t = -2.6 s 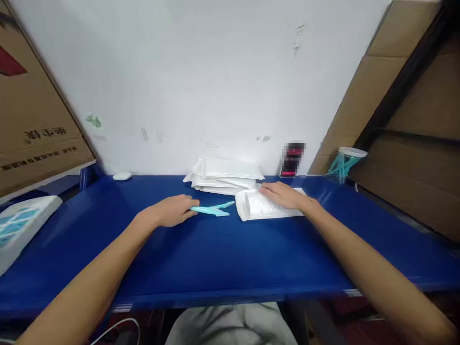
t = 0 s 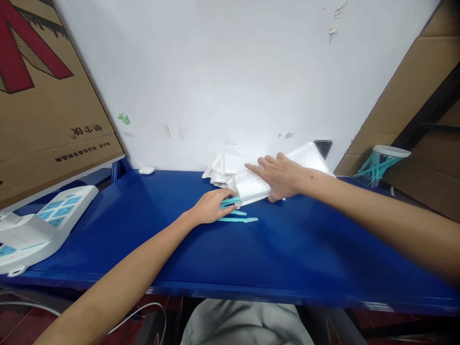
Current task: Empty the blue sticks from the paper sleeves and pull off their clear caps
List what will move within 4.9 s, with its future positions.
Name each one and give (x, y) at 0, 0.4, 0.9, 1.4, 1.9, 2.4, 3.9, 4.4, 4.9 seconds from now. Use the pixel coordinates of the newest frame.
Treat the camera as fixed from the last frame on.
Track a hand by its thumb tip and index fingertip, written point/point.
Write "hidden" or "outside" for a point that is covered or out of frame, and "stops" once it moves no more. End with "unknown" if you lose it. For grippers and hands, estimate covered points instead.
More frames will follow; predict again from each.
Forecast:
white paper sleeve: (280, 175) (276, 184) (290, 197) (314, 203) (288, 193) (278, 190) (286, 173) (256, 154) (281, 178)
left hand: (237, 206)/(236, 200) (236, 205)/(236, 203) (226, 199)/(220, 202) (224, 192)/(222, 196) (233, 190)/(234, 194) (234, 202)/(228, 206) (240, 195)/(244, 202) (233, 188)/(230, 185) (234, 196)/(235, 196)
right hand: (264, 199)/(243, 167) (258, 202)/(244, 173) (277, 208)/(270, 180) (300, 211)/(290, 185) (278, 202)/(270, 177) (270, 199)/(258, 175) (267, 193)/(244, 171) (232, 180)/(234, 170) (263, 192)/(247, 172)

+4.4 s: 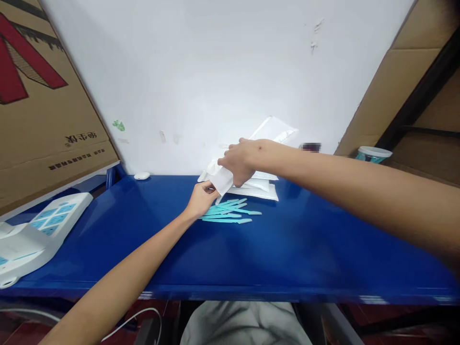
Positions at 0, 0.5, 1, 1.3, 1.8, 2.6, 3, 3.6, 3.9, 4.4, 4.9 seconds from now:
white paper sleeve: (249, 157) (273, 180) (268, 198) (279, 197) (296, 196) (292, 199) (291, 197) (291, 198) (291, 199) (290, 199) (298, 203)
left hand: (228, 190)/(225, 188) (229, 198)/(230, 198) (235, 210)/(232, 213) (223, 197)/(220, 197) (222, 195)/(219, 200) (219, 200)/(217, 200) (211, 201)/(207, 202) (207, 193)/(208, 195) (217, 207)/(209, 206) (225, 208)/(215, 207) (209, 207)/(204, 207)
right hand: (227, 183)/(229, 173) (257, 194)/(242, 175) (259, 209)/(239, 179) (272, 205)/(257, 181) (285, 203)/(276, 180) (277, 206)/(272, 184) (277, 205)/(273, 182) (277, 205)/(272, 183) (277, 205)/(271, 184) (276, 207)/(272, 183) (251, 214)/(248, 212)

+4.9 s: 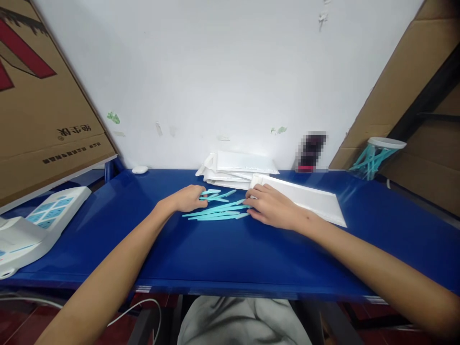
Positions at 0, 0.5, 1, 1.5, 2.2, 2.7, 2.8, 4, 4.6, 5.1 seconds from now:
white paper sleeve: (299, 198) (299, 198) (299, 198) (299, 198) (299, 198) (296, 195) (301, 197) (294, 194) (268, 213) (149, 223)
bunch of blue sticks: (217, 206) (214, 208) (216, 209) (216, 209) (217, 208) (222, 207) (222, 206) (228, 205) (211, 190) (218, 190)
left hand: (206, 202)/(201, 202) (207, 193)/(203, 195) (209, 190)/(209, 194) (211, 190)/(211, 194) (210, 193)/(209, 199) (212, 200)/(215, 198) (213, 200)/(217, 196) (227, 218)/(226, 200) (207, 194)/(207, 189) (171, 154)/(181, 162)
right hand: (249, 210)/(246, 207) (236, 206)/(236, 206) (235, 206)/(237, 205) (223, 214)/(227, 206) (224, 211)/(227, 204) (255, 197)/(253, 198) (267, 195)/(262, 196) (282, 201)/(280, 176) (265, 221)/(252, 198) (166, 210)/(147, 210)

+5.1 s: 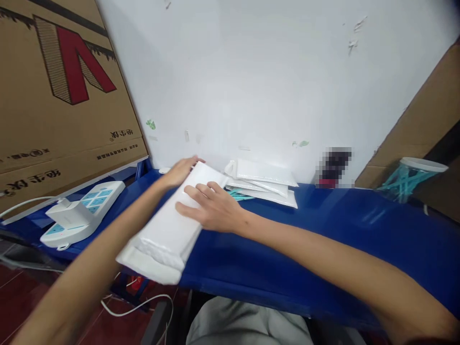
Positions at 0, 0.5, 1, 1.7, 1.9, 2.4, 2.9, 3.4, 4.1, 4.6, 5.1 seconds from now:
white paper sleeve: (178, 218) (161, 193) stops
white paper sleeve: (264, 173) (264, 173) (264, 175) (273, 189) (281, 196) (285, 196) (253, 188) (250, 187) (263, 191) (277, 205) (292, 224)
bunch of blue sticks: (240, 196) (240, 196) (240, 196) (239, 206) (241, 206) (237, 203) (236, 204) (233, 204) stops
right hand: (193, 209)/(177, 207) (218, 195)/(209, 187) (265, 183)/(263, 168) (286, 203)/(277, 184) (290, 208)/(281, 190) (289, 208)/(281, 194) (252, 198)/(251, 191) (251, 195)/(253, 191) (266, 200)/(257, 192) (289, 216)/(267, 210) (308, 233)/(293, 216)

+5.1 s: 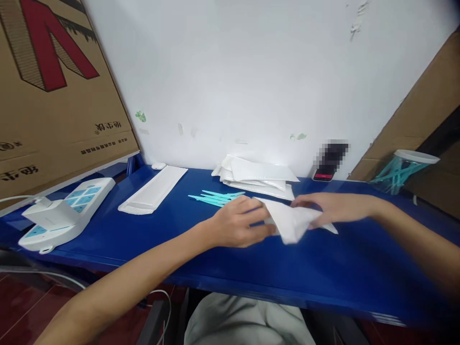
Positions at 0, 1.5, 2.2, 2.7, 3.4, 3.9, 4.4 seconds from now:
white paper sleeve: (293, 218) (266, 173) (243, 148) (248, 148) (232, 141) (238, 158) (242, 163)
left hand: (267, 231)/(271, 230) (235, 170)/(237, 175) (219, 171)/(225, 163) (229, 179)/(226, 184) (216, 168)/(217, 166) (223, 191)/(221, 188) (223, 194)/(215, 195)
right hand: (308, 227)/(292, 209) (305, 159)/(295, 157) (259, 107)/(265, 117) (276, 116)/(279, 122) (255, 108)/(257, 112) (260, 128)/(260, 134) (270, 132)/(270, 143)

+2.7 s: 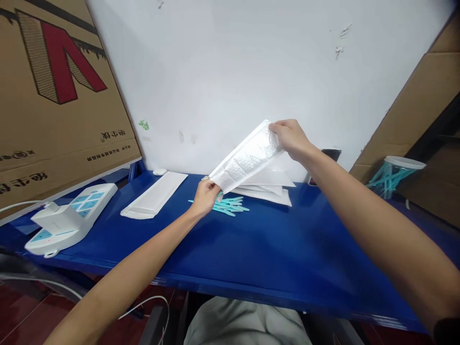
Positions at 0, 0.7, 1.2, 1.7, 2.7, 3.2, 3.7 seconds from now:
white paper sleeve: (244, 157) (230, 151) (236, 167) (241, 171) (298, 196) (291, 201) (314, 223)
left hand: (227, 186)/(224, 191) (215, 175)/(216, 174) (221, 198)/(220, 195) (221, 200)/(214, 202) (218, 199)/(219, 201) (215, 201)/(223, 197) (223, 208)/(224, 194)
right hand: (270, 128)/(273, 133) (250, 121)/(252, 125) (256, 138)/(255, 144) (265, 143)/(265, 153) (331, 188)/(330, 187) (291, 217)/(286, 188) (293, 227)/(298, 190)

